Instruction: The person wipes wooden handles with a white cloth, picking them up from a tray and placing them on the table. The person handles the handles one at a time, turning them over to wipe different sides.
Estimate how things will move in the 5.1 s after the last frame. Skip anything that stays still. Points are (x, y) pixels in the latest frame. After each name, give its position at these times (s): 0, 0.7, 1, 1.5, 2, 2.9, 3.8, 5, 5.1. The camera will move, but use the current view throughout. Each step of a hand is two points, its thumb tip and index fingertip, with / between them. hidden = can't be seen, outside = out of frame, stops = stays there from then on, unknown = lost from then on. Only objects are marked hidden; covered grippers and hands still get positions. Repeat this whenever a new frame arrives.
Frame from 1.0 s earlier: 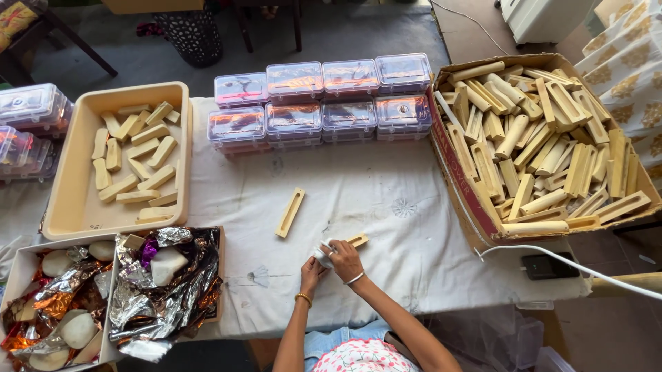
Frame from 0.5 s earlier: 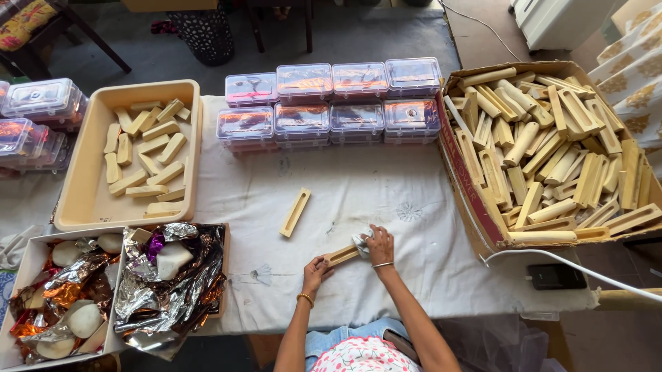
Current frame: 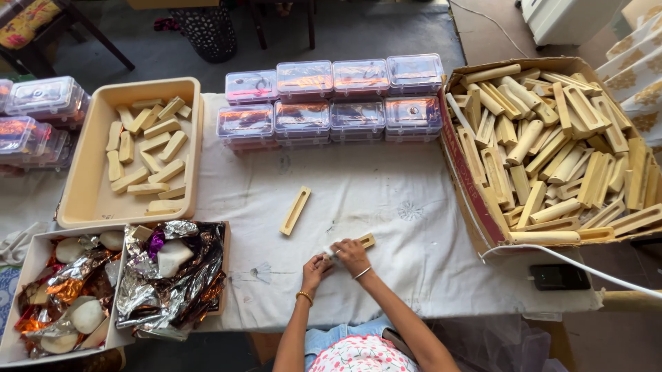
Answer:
slotted wooden handle: (351, 249) (351, 248) (346, 250) (341, 250) (297, 223) (363, 225) (366, 253) (367, 247) (366, 248)
small white cloth: (332, 255) (335, 251) (358, 243) (346, 243) (360, 219) (357, 225) (382, 227) (388, 227) (382, 228)
left hand: (327, 257)/(329, 253) (328, 257)/(330, 252) (330, 256)/(333, 251) (334, 254)/(336, 253) (300, 240)/(304, 239) (348, 243)/(347, 240) (355, 259)/(352, 273) (359, 256)/(352, 263) (359, 254)/(352, 260)
right hand: (337, 254)/(331, 246) (340, 252)/(338, 245) (363, 242)/(360, 231) (357, 236)/(352, 230) (379, 226)/(378, 221) (349, 228)/(360, 222) (396, 217)/(382, 218) (411, 222)/(388, 214) (403, 222)/(381, 215)

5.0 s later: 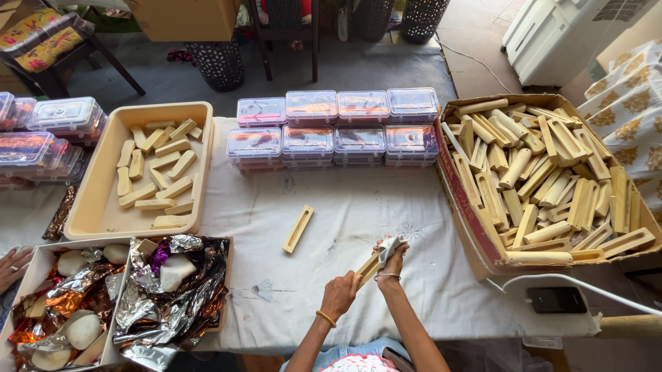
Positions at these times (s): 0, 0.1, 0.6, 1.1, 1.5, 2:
small white cloth: (388, 249) (383, 250) (364, 272) (377, 275) (384, 272) (360, 283)
left hand: (360, 276)/(353, 284) (361, 275)/(354, 282) (356, 282)/(354, 278) (361, 277)/(361, 297) (360, 279)/(354, 299) (344, 271)/(350, 277)
right hand: (411, 244)/(388, 237) (403, 243)/(381, 237) (364, 245)/(366, 253) (385, 238)/(382, 248) (390, 240)/(392, 247) (352, 251)/(360, 259)

